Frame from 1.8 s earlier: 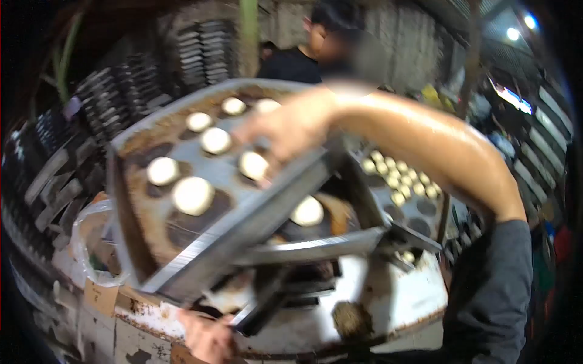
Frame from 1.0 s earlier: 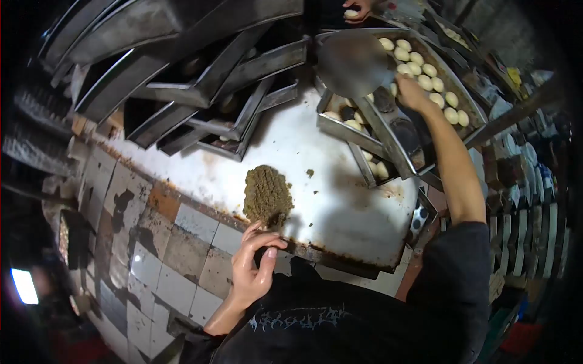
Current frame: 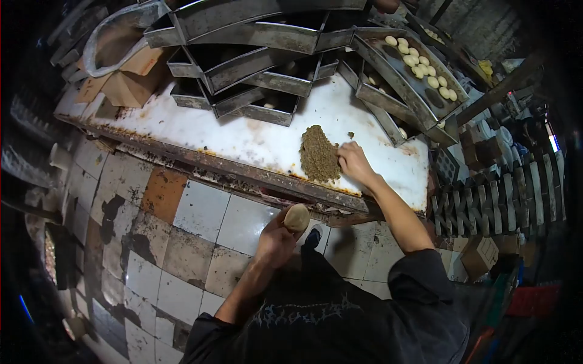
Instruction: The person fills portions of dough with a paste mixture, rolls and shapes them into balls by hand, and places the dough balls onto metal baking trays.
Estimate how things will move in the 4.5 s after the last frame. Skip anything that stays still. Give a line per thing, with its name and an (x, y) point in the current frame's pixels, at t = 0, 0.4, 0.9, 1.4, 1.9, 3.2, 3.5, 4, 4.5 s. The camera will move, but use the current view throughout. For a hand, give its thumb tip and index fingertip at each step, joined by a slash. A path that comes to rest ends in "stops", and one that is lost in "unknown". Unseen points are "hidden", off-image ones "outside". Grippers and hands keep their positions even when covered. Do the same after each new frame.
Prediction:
pale dough ball: (296, 217) (356, 170) (408, 168) (409, 170) hidden hidden hidden hidden hidden
left hand: (288, 225)/(296, 204) (346, 171)/(351, 160) (400, 173)/(394, 151) (401, 172)/(415, 155) (187, 1)/outside (171, 13)/(186, 20) (170, 10)/(187, 18) (181, 20)/(184, 27) (179, 11)/(188, 13)
right hand: (342, 156)/(338, 154) (369, 173)/(363, 160) (411, 161)/(410, 153) (412, 159)/(411, 156) (394, 157)/(393, 163) (336, 117)/(336, 113) (323, 127)/(323, 127) outside outside

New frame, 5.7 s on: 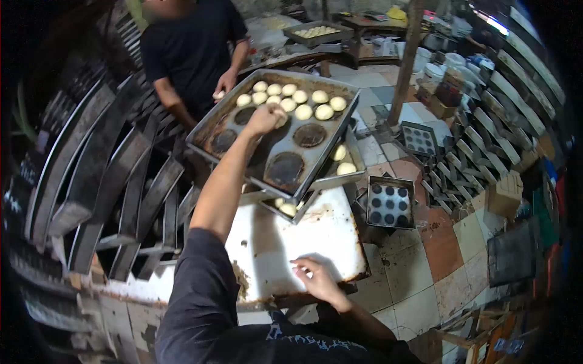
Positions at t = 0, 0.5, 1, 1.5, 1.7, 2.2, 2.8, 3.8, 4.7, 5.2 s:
pale dough ball: (280, 118) (245, 321) (226, 361) (231, 312) (268, 308) hidden hidden hidden hidden hidden
pale dough ball: (303, 112) (303, 112) (303, 112) (303, 112) (303, 112) (303, 112) (303, 112) (303, 112) (273, 305) (257, 318)
left hand: (281, 113)/(284, 111) (253, 329)/(250, 309) (237, 362)/(233, 351) (245, 301)/(249, 290) (277, 297)/(276, 283) (292, 277)/(289, 252) (177, 318)/(174, 301) (175, 316)/(171, 304) (224, 320)/(235, 309) (216, 347)/(217, 335)
right hand: (294, 268)/(293, 262) (217, 281)/(214, 277) (216, 281)/(221, 278) (248, 322)/(241, 310) (273, 298)/(267, 288) (296, 254)/(296, 248) (261, 271)/(265, 271) (44, 112)/(54, 94) (226, 348)/(219, 344) (220, 275)/(223, 272)

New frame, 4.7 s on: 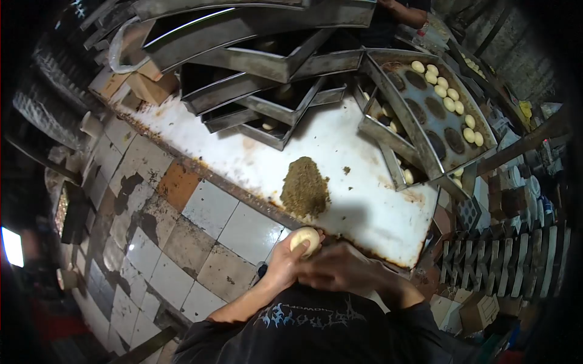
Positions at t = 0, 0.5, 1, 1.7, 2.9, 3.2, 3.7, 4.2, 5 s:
pale dough ball: (304, 241) (275, 241) (315, 212) (261, 210) (284, 213) (325, 234) (339, 210) (375, 211) (441, 212)
left hand: (302, 232)/(316, 227) (249, 252)/(258, 240) (334, 215)/(345, 210) (253, 217)/(265, 202) (293, 218)/(304, 205) (359, 239)/(360, 216) (370, 204)/(371, 190) (320, 192)/(328, 156) (144, 32)/(147, 28)
right hand: (305, 269)/(302, 260) (314, 182)/(316, 181) (353, 251)/(356, 226) (390, 217)/(360, 182) (417, 225)/(405, 216) (384, 220)/(378, 213) (385, 245)/(379, 235) (384, 242)/(386, 237) (407, 140)/(403, 129)

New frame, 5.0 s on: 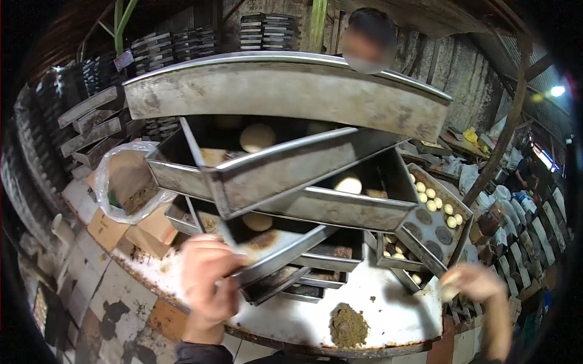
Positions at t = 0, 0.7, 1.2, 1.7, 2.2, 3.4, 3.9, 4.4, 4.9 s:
pale dough ball: (451, 221) (451, 221) (453, 222) (423, 289) outside (373, 330) (405, 318) (420, 324) hidden
left hand: (244, 268)/(243, 260) (246, 267)/(249, 263) (292, 349)/(290, 329) (398, 337)/(398, 325) outside (394, 331)/(395, 325) (418, 320)/(421, 310) (396, 325)/(400, 301) (330, 334)/(327, 318)
right hand: (449, 291)/(443, 284) (268, 66)/(263, 65) (453, 208)/(451, 203) (430, 300)/(436, 292) (347, 316)/(345, 312) (425, 335)/(424, 328) (426, 333)/(426, 328) (429, 319)/(430, 321) (423, 331)/(423, 321)

